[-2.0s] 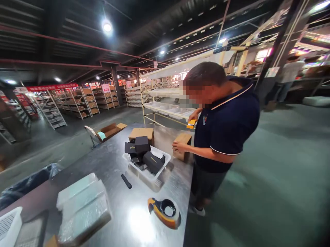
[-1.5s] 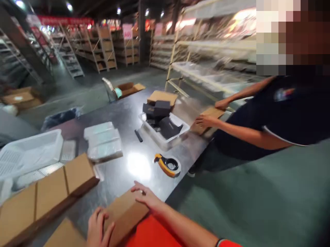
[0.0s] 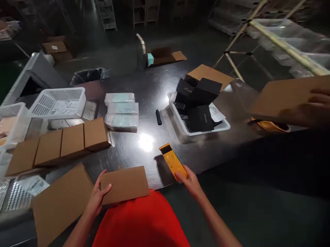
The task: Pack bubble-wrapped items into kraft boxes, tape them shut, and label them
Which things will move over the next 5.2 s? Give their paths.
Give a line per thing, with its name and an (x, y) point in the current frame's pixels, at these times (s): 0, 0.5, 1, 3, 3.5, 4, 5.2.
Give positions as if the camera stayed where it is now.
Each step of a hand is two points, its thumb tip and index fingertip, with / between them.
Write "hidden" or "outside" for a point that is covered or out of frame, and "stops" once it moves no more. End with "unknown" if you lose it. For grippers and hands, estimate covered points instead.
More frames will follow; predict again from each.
small kraft box: (125, 185) (127, 177) (122, 180) (125, 184) (128, 184) (122, 181) hidden
yellow tape dispenser: (173, 162) (141, 185) (144, 183) (136, 182) (182, 177) (153, 173) (181, 158)
left hand: (112, 181)/(105, 170) (113, 185)/(111, 170) (113, 177)/(112, 183) (116, 206)/(111, 168) (111, 200)/(111, 170) (146, 191)/(148, 165) unknown
right hand: (176, 170)/(176, 169) (142, 180)/(151, 186) (141, 178)/(151, 185) (114, 182)/(128, 188) (179, 174)/(190, 178) (155, 168)/(160, 167) (150, 144)/(149, 135)

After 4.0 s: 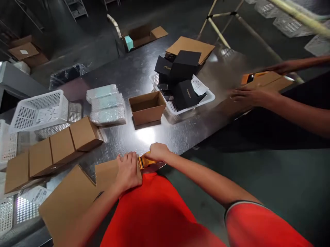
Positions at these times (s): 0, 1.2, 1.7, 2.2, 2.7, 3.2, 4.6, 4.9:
small kraft box: (114, 174) hidden hidden (118, 173) (102, 187) stops
yellow tape dispenser: (150, 161) (175, 142) stops
bubble-wrapped pale green item: (108, 116) (108, 116) (108, 118) (105, 124) (96, 157) (99, 173) (105, 170) (110, 172)
right hand: (146, 155)/(152, 153) (139, 133)/(137, 126) (115, 124)/(112, 113) (116, 127)/(115, 119) (113, 158)/(98, 141) (116, 168)/(110, 147) (120, 171)/(123, 149) (128, 174)/(125, 162)

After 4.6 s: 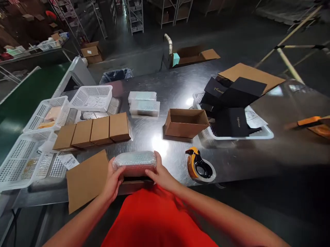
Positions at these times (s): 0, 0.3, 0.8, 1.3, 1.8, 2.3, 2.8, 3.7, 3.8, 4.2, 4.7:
small kraft box: (135, 184) (135, 184) (135, 184) (135, 184) (137, 174) (141, 176) (140, 177) (141, 176) stops
bubble-wrapped pale green item: (135, 163) (136, 167) (135, 167) (137, 166) (140, 170) (142, 174) (142, 174) hidden hidden hidden hidden
left hand: (123, 165)/(118, 159) (125, 169)/(123, 168) (123, 171)/(122, 172) (129, 168)/(132, 168) (127, 173)/(124, 156) (133, 171)/(124, 157) (130, 165)/(127, 155) (132, 173)/(124, 163) (131, 173)/(124, 164) (128, 170)/(122, 162) (131, 172)/(124, 162)
right hand: (148, 171)/(154, 152) (152, 177)/(151, 164) (153, 170)/(152, 169) (147, 169)/(146, 171) (158, 176)/(153, 162) (153, 176)/(157, 158) (152, 171)/(154, 159) (152, 175)/(157, 161) (152, 176)/(155, 160) (150, 171)/(153, 159) (149, 174)/(152, 162)

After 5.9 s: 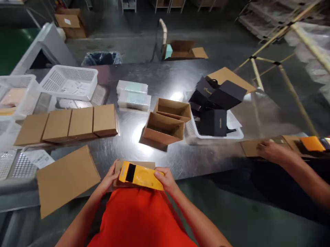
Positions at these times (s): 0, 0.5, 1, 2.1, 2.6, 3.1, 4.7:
small kraft box: (135, 170) (133, 171) (128, 173) hidden hidden (135, 172) (135, 171)
yellow tape dispenser: (142, 176) (144, 177) (143, 178) hidden hidden (142, 174) (173, 180)
left hand: (121, 170)/(119, 159) (127, 165)/(128, 170) (98, 164)/(97, 169) (127, 130)/(135, 131) unknown

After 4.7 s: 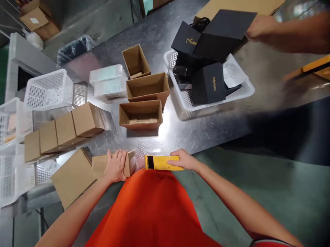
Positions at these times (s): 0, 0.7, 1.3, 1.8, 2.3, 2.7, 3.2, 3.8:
small kraft box: (113, 166) (105, 171) (99, 176) (106, 155) (111, 141) (114, 130) (118, 122) (113, 114)
yellow tape dispenser: (164, 163) (145, 160) (152, 154) (183, 138) stops
small kraft box: (141, 115) (141, 115) (141, 115) (141, 115) (141, 115) (148, 114) (151, 109) (151, 109)
left hand: (125, 173)/(126, 151) (124, 178)/(125, 154) (117, 176)/(107, 158) unknown
right hand: (162, 161)/(172, 163) (142, 153)/(150, 152) (142, 170)/(145, 164) (171, 147)/(169, 146) (133, 148)/(132, 138) (151, 120)/(149, 119) (138, 131)/(131, 124) (118, 131)/(107, 120)

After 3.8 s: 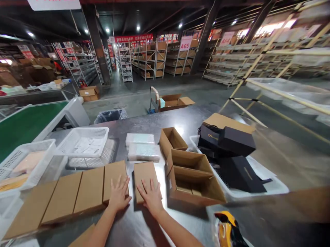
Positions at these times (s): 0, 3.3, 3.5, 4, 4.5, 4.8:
small kraft box: (146, 181) (139, 178) stops
bubble-wrapped pale green item: (144, 152) (150, 186) (145, 224) (146, 237) (153, 237) (160, 229)
left hand: (129, 197)/(130, 179) (122, 208)/(118, 190) (124, 239)/(123, 215) outside/(124, 244) outside/(134, 231) (149, 234)/(141, 218)
right hand: (146, 205)/(136, 185) (185, 194)/(175, 183) (179, 237)/(167, 211) outside/(164, 231) (172, 243)/(168, 234) (184, 238)/(176, 226)

